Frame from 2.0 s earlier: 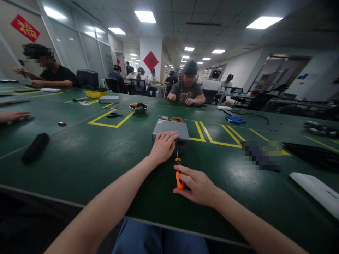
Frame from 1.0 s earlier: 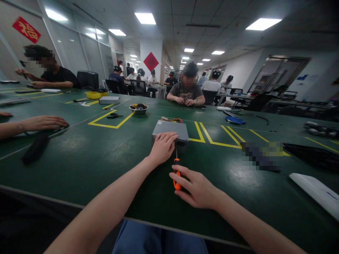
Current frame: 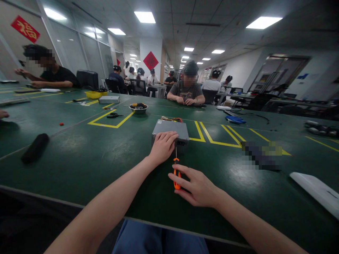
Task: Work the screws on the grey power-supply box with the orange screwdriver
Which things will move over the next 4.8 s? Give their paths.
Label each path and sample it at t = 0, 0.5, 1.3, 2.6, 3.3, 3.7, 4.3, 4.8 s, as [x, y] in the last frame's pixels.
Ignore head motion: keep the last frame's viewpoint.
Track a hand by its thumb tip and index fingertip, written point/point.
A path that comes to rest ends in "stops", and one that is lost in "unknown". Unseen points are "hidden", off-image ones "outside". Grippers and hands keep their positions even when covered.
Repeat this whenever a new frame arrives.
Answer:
orange and black screwdriver: [176, 169] [180, 169] [183, 168] [193, 166] [190, 168] [193, 166] [192, 168] [193, 169]
right hand: [177, 191]/[171, 176] [177, 190]/[175, 175] [180, 187]/[180, 171] [196, 186]/[188, 168] [186, 192]/[183, 174] [194, 184]/[186, 170] [195, 186]/[187, 174] [192, 189]/[187, 174]

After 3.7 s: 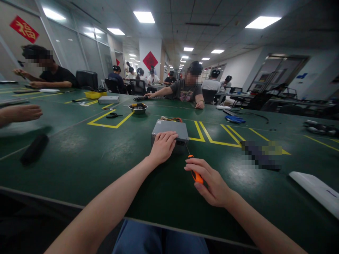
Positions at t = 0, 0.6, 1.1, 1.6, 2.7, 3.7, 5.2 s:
right hand: [194, 184]/[187, 170] [195, 186]/[187, 174] [192, 189]/[187, 174] [191, 187]/[186, 170] [187, 188]/[186, 179] [189, 186]/[188, 174] [185, 189]/[184, 176]

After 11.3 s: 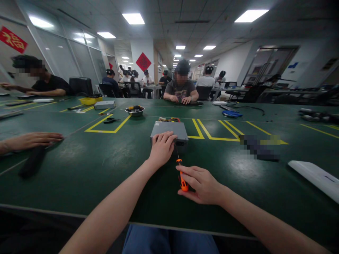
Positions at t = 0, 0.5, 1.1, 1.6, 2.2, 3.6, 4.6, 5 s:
orange and black screwdriver: [181, 170] [181, 170] [180, 170] [184, 169] [189, 169] [201, 169] [199, 168] [194, 168]
right hand: [181, 192]/[179, 179] [181, 193]/[180, 178] [181, 193]/[179, 181] [182, 189]/[180, 175] [187, 178]/[185, 173] [198, 174]/[197, 173] [197, 174]/[194, 173] [192, 183]/[188, 172]

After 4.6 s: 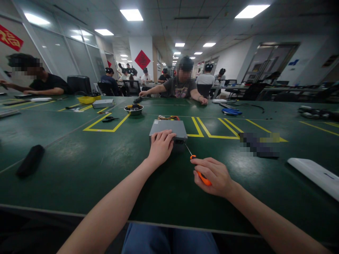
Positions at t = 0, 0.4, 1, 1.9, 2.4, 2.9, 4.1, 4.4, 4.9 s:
orange and black screwdriver: [198, 166] [193, 167] [191, 167] [192, 167] [193, 167] [194, 167] [188, 168] [191, 168] [193, 167]
right hand: [196, 172]/[193, 171] [191, 181]/[187, 170] [193, 188]/[187, 171] [194, 187]/[189, 174] [195, 188]/[191, 173] [195, 188]/[192, 172] [191, 190]/[184, 176] [193, 190]/[189, 176] [196, 188]/[190, 172]

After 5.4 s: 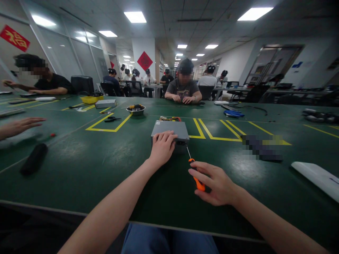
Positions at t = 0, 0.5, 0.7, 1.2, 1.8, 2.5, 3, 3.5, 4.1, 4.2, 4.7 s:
orange and black screwdriver: [195, 169] [192, 169] [194, 169] [198, 168] [197, 169] [186, 167] [181, 168] stops
right hand: [196, 191]/[190, 173] [195, 191]/[187, 175] [194, 190]/[192, 176] [198, 188]/[194, 171] [196, 187]/[194, 174] [185, 186]/[183, 173] [180, 191]/[179, 177] [180, 192]/[177, 180] [182, 191]/[179, 177] stops

